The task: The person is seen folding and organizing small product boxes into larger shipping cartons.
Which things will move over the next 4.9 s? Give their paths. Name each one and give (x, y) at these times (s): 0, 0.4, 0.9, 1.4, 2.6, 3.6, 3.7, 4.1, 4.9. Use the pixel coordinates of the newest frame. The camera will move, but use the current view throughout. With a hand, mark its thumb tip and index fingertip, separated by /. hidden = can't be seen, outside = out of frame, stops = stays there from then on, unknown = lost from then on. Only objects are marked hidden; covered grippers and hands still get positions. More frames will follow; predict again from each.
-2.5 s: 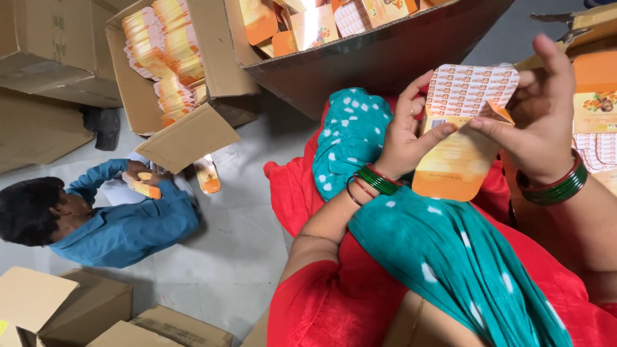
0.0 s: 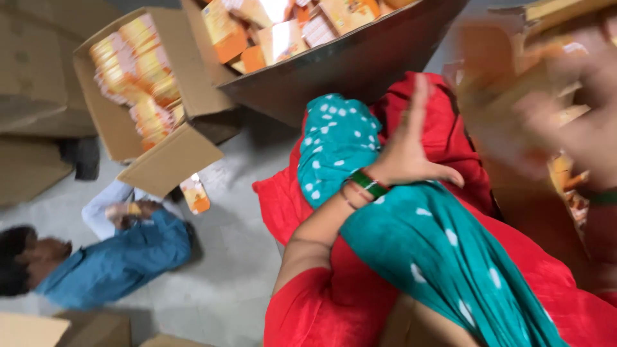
small orange product box: (501, 96) (423, 134) (432, 137) (432, 142) (425, 16) hidden hidden hidden hidden
small orange product box: hidden hidden hidden hidden hidden hidden (544, 69) (425, 134) (440, 121)
left hand: (458, 177)/(417, 80) (422, 176)/(425, 136) (427, 147)/(409, 112) (428, 139)/(408, 96) (419, 140)/(361, 95) (403, 101)/(369, 58) (438, 147)/(401, 70) (440, 183)/(451, 143) (423, 136)/(381, 85)
right hand: (486, 134)/(496, 104) (413, 170)/(419, 126) (448, 121)/(453, 102) (443, 117)/(468, 73) (463, 19)/(465, 9) unknown

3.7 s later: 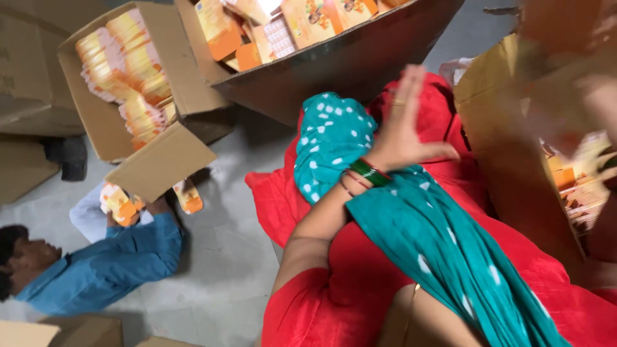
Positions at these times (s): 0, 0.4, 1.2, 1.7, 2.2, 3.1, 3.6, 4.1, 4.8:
small orange product box: (559, 72) (437, 135) (454, 122) (452, 135) (441, 146) hidden hidden hidden hidden
small orange product box: hidden hidden hidden hidden hidden hidden hidden (610, 79) (440, 123)
left hand: (450, 148)/(415, 69) (448, 184)/(461, 145) (436, 137)/(395, 84) (441, 136)/(405, 91) (442, 133)/(415, 93) (460, 154)/(417, 99) (456, 141)/(452, 101) (466, 159)/(445, 85) (422, 139)/(406, 109)
right hand: (544, 123)/(565, 77) (433, 180)/(431, 118) (461, 121)/(512, 78) (476, 122)/(519, 90) (467, 122)/(475, 119) unknown

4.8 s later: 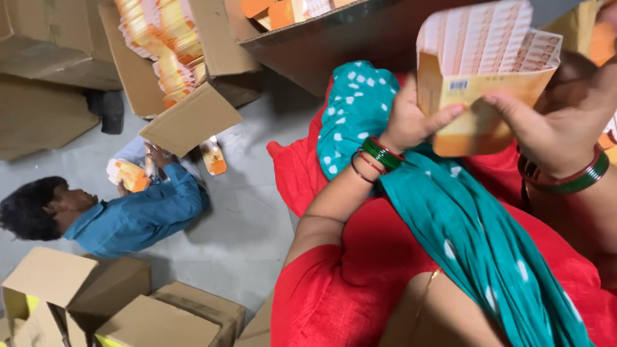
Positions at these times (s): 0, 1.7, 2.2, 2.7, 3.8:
small orange product box: hidden hidden outside outside (495, 104)
left hand: (457, 111)/(444, 75) (459, 129)/(402, 64) (499, 92)/(491, 52) (505, 126)/(482, 25) (485, 105)/(470, 79)

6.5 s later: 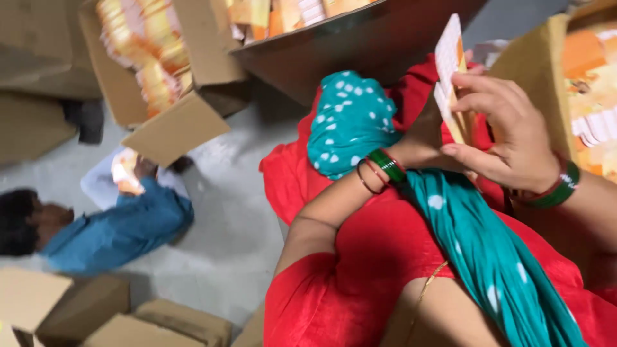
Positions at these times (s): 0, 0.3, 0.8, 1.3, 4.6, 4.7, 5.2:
small orange product box: (456, 96) (450, 105) (469, 95) (463, 93) hidden hidden hidden
small orange product box: hidden hidden hidden hidden outside (493, 79) (475, 94)
left hand: (473, 173)/(452, 72) (451, 166)/(457, 82) (444, 180)/(461, 71) (446, 118)/(429, 85) (475, 150)/(446, 55) (495, 169)/(473, 62) (454, 151)/(454, 101)
right hand: (452, 149)/(465, 91) (438, 149)/(457, 87) (451, 150)/(476, 88) (470, 104)/(537, 45) (616, 119)/outside (499, 122)/(514, 103) (468, 127)/(527, 77)

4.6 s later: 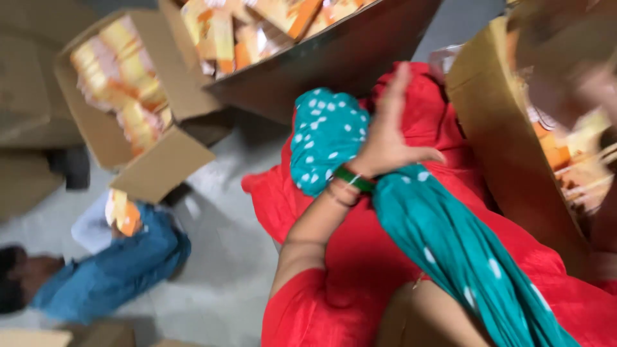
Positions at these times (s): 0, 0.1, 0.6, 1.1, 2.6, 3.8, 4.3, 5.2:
small orange product box: (564, 58) (452, 87) (437, 103) (435, 135) hidden hidden hidden hidden
small orange product box: hidden hidden hidden hidden hidden (516, 73) (423, 119) (420, 146)
left hand: (443, 155)/(405, 69) (462, 173)/(430, 74) (426, 156)/(421, 107) (432, 137)/(411, 115) (416, 138)/(368, 84) (459, 142)/(417, 53) (427, 167)/(421, 100) (407, 129)/(396, 114)
right hand: (569, 114)/(585, 99) (462, 127)/(474, 109) (431, 136)/(478, 89) (446, 114)/(456, 93) unknown

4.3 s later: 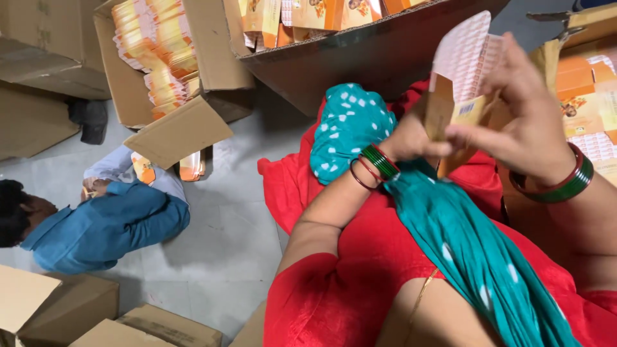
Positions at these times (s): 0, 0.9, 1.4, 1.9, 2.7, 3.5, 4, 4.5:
small orange product box: (463, 104) (456, 131) (465, 138) (454, 122) hidden hidden hidden hidden
small orange product box: hidden hidden hidden hidden (587, 109) (541, 109) (490, 110) (475, 104)
left hand: (457, 157)/(461, 88) (444, 114)/(434, 99) (463, 128)/(438, 69) (455, 123)/(442, 103) (469, 139)/(470, 98) (477, 138)/(481, 98) (465, 202)/(500, 120) (458, 129)/(414, 63)
right hand: (455, 131)/(485, 90) (476, 106)/(481, 101) (491, 114)/(497, 95) (478, 117)/(479, 100) (578, 127)/outside unknown

